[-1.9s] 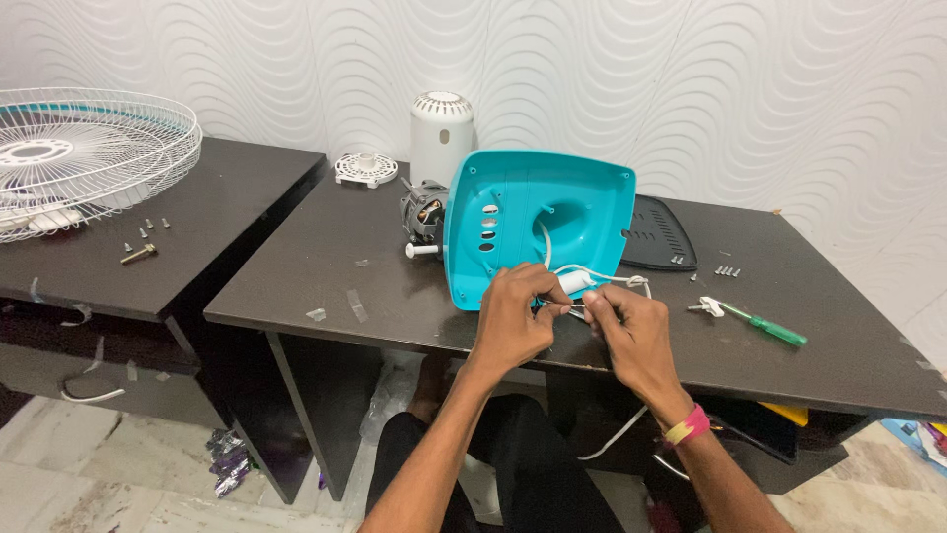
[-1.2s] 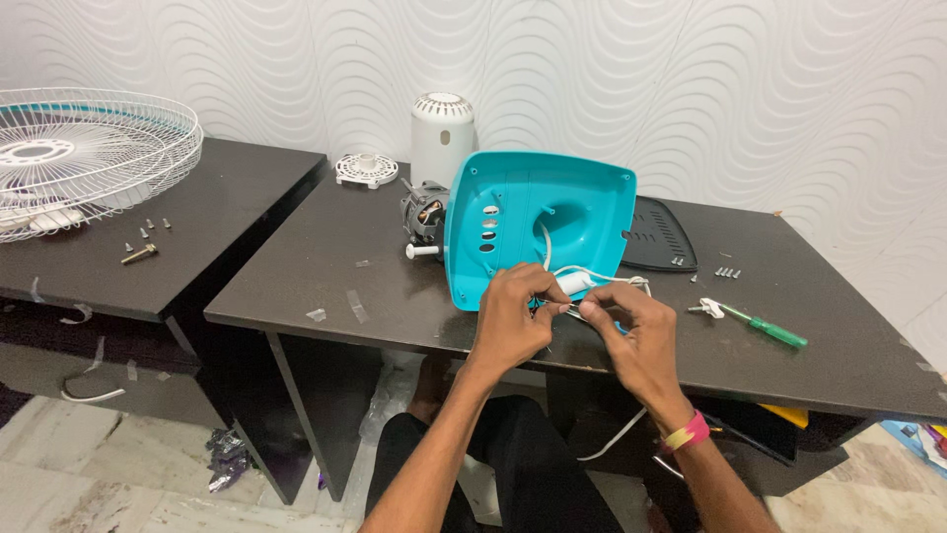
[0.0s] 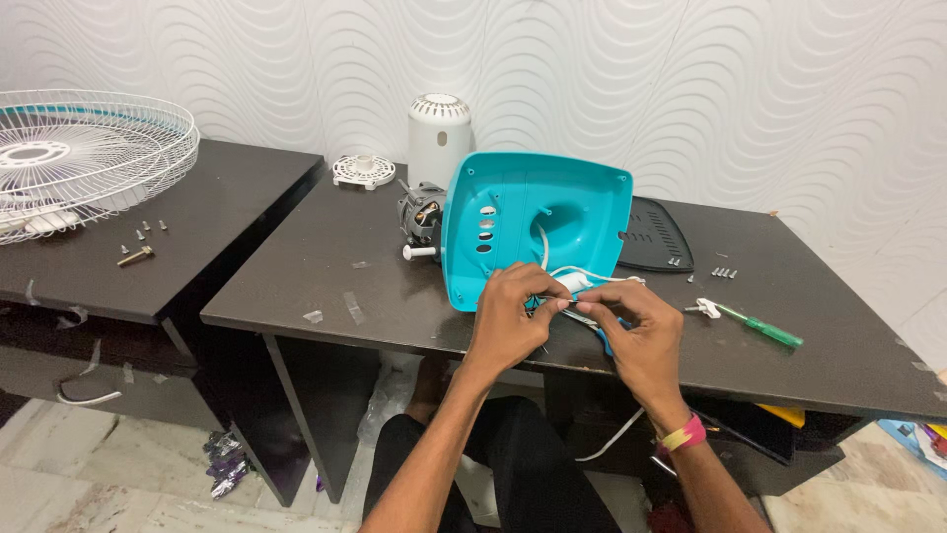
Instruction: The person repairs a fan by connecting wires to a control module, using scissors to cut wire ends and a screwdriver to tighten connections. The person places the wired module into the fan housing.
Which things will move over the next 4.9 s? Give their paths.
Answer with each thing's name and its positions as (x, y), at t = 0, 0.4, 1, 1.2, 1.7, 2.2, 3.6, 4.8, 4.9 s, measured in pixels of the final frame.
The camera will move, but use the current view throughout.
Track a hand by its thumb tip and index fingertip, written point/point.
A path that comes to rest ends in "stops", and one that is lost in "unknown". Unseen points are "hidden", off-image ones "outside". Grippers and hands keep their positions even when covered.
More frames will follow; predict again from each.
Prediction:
blue-handled scissors: (601, 330) (601, 330) (601, 330) (601, 330) (601, 330) (617, 338) (592, 322) (624, 342) (624, 340)
thin electrical wire: (573, 302) (574, 304) (573, 305) (572, 304) (576, 295) (573, 288) stops
left hand: (565, 304)/(562, 301) (561, 309)/(564, 303) (564, 307)/(565, 301) (563, 306)/(564, 301) (567, 298)/(578, 288) (564, 291)/(572, 282) (563, 284)/(563, 281) stops
right hand: (584, 304)/(584, 296) (583, 303)/(587, 305) (580, 306)/(590, 297) (584, 302)/(588, 302) (602, 306)/(604, 302) (623, 352)/(628, 325) (588, 338)/(584, 303) (622, 353)/(637, 339) (626, 351)/(637, 337)

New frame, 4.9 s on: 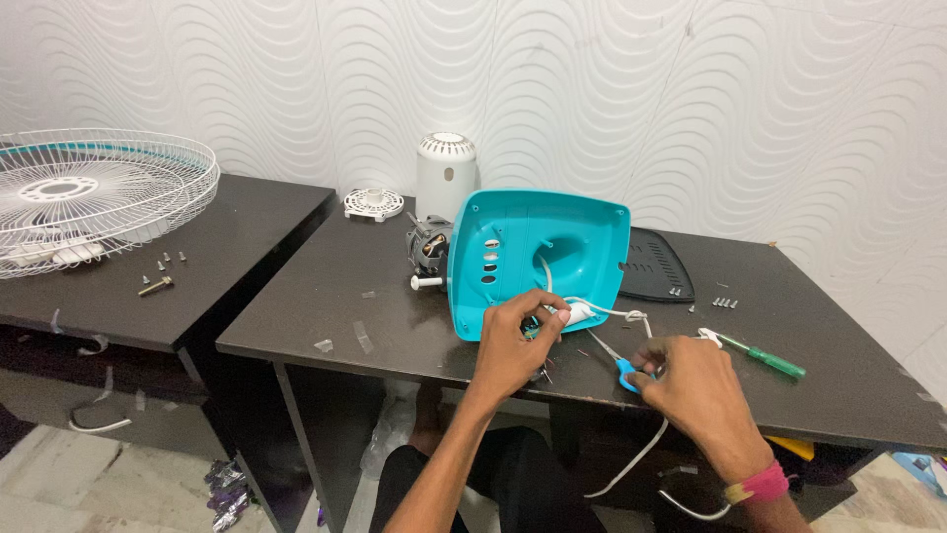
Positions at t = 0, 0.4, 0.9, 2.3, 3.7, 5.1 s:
switch module with white buttons: (534, 338) (532, 339) (533, 338) (526, 335) (511, 363) (495, 326)
thin electrical wire: (568, 312) (569, 313) (572, 319) (555, 314) (537, 334) (526, 342)
left hand: (568, 313)/(565, 308) (567, 312)/(567, 309) (571, 321)/(568, 320) (554, 312)/(547, 302) (530, 393)/(490, 327) (515, 346)/(479, 298)
right hand: (627, 377)/(638, 363) (613, 344)/(614, 323) (580, 323)/(585, 313) (554, 319)/(553, 311) (545, 336)/(541, 332) (534, 345)/(535, 340)

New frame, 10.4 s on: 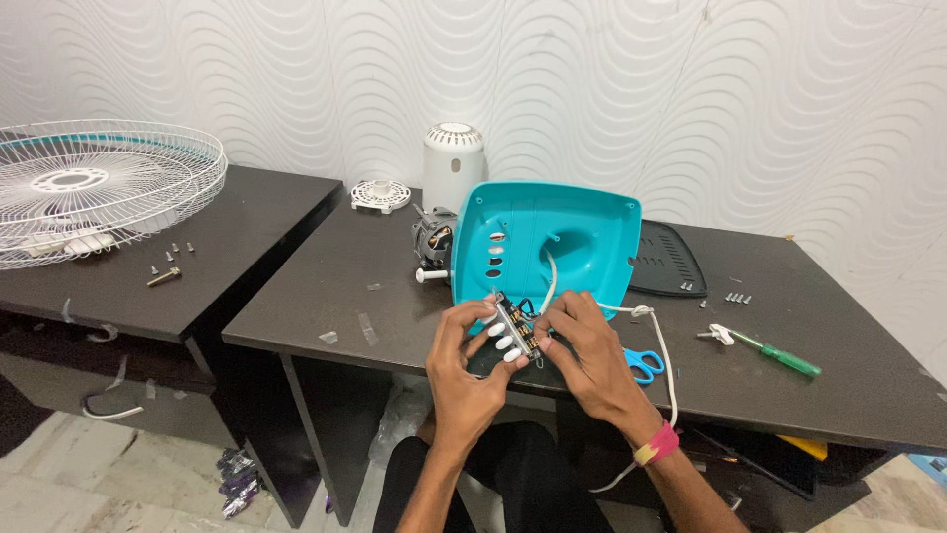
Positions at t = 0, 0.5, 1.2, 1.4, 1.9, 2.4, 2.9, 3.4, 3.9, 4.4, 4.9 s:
switch module with white buttons: (511, 330) (526, 317) (509, 315) (510, 315) stops
left hand: (528, 354)/(497, 309) (512, 346)/(528, 307) (516, 340)/(502, 283) (518, 341)/(502, 283) (513, 344)/(504, 287) (517, 349)/(512, 296) (511, 339)/(497, 289) (514, 341)/(495, 298) (516, 342)/(485, 312) (517, 347)/(491, 312) (518, 348)/(501, 297)

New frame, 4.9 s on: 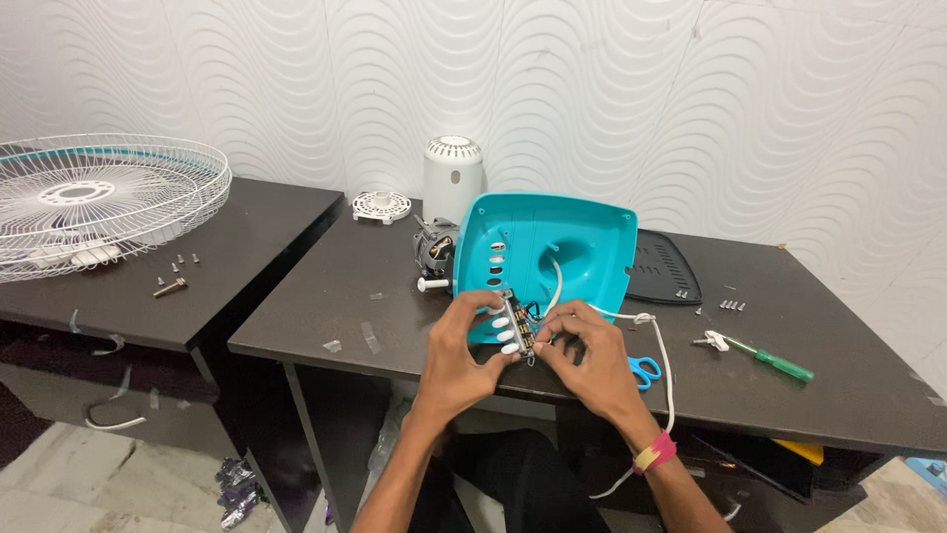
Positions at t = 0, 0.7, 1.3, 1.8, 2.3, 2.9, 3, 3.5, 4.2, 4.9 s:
teal plastic fan base housing: (545, 266) (545, 266) (534, 265) (537, 266) (538, 269) (524, 263) (521, 262) (525, 267) (536, 267) (533, 274)
switch module with white buttons: (513, 326) (512, 329) (495, 265) (491, 265) (495, 266) (482, 261) (479, 260) (486, 263) (499, 272) (488, 279)
thin electrical wire: (536, 343) (537, 339) hidden hidden hidden (510, 294) stops
left hand: (517, 352)/(500, 302) (522, 346)/(498, 300) (489, 294)/(434, 237) (502, 290)/(471, 261) (502, 287)/(471, 259) (488, 280)/(455, 244) (485, 278)/(452, 243) (492, 275)/(465, 254) (508, 283)/(478, 269) (497, 289)/(470, 273)
right hand: (538, 345)/(544, 338) (538, 353)/(528, 319) (499, 268)/(514, 253) (487, 264)/(508, 256) (494, 263)/(510, 253) (561, 265)/(577, 247) (624, 277)/(641, 265) (698, 314)/(703, 311) (708, 286)/(717, 281) (691, 293)/(694, 285)

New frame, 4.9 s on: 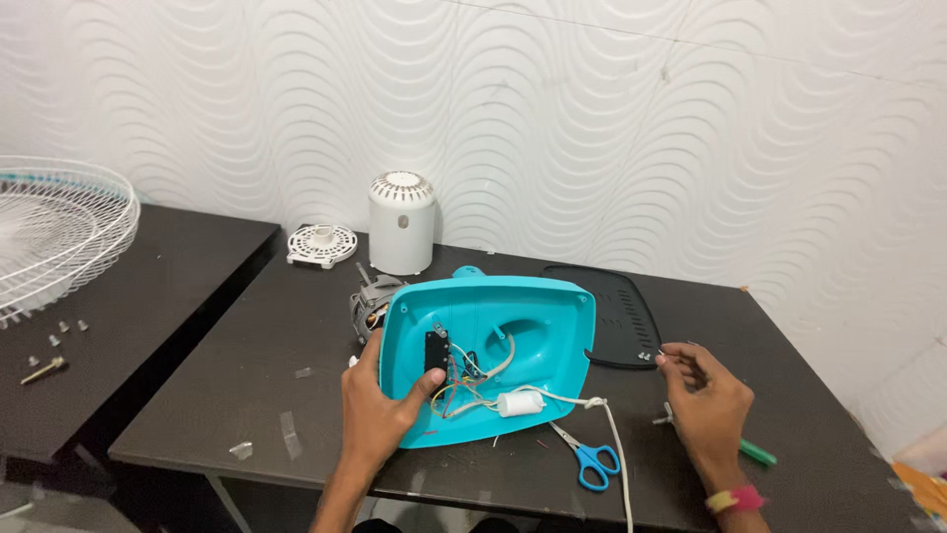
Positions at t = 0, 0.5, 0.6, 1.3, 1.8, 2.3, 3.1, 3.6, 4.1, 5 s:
teal plastic fan base housing: (487, 358) (492, 353) (491, 352) (485, 354) (484, 368) (474, 378) (474, 370) stops
switch module with white buttons: (436, 354) (436, 352) (433, 349) (433, 355) (431, 366) (424, 375) (427, 363) stops
small silver screw: (660, 354) (650, 360) (648, 360) (650, 348) (428, 348) (421, 353) (423, 343) hidden hidden hidden
left hand: (446, 370)/(417, 343) (442, 372)/(415, 332) (441, 370)/(418, 337) (433, 361)/(417, 349) (433, 374)/(415, 361) (422, 383)/(407, 366) (425, 372)/(410, 352) (422, 369)/(409, 350) (428, 370)/(410, 354) (430, 368)/(411, 353)
right hand: (665, 357)/(668, 347) (655, 360)/(658, 353) (657, 358)/(660, 350) (655, 351)/(663, 338) (434, 351)/(440, 339) (429, 358)/(429, 344) (426, 347)/(434, 336) (422, 340)/(437, 344) (401, 347)/(439, 335) (410, 337)/(435, 347)

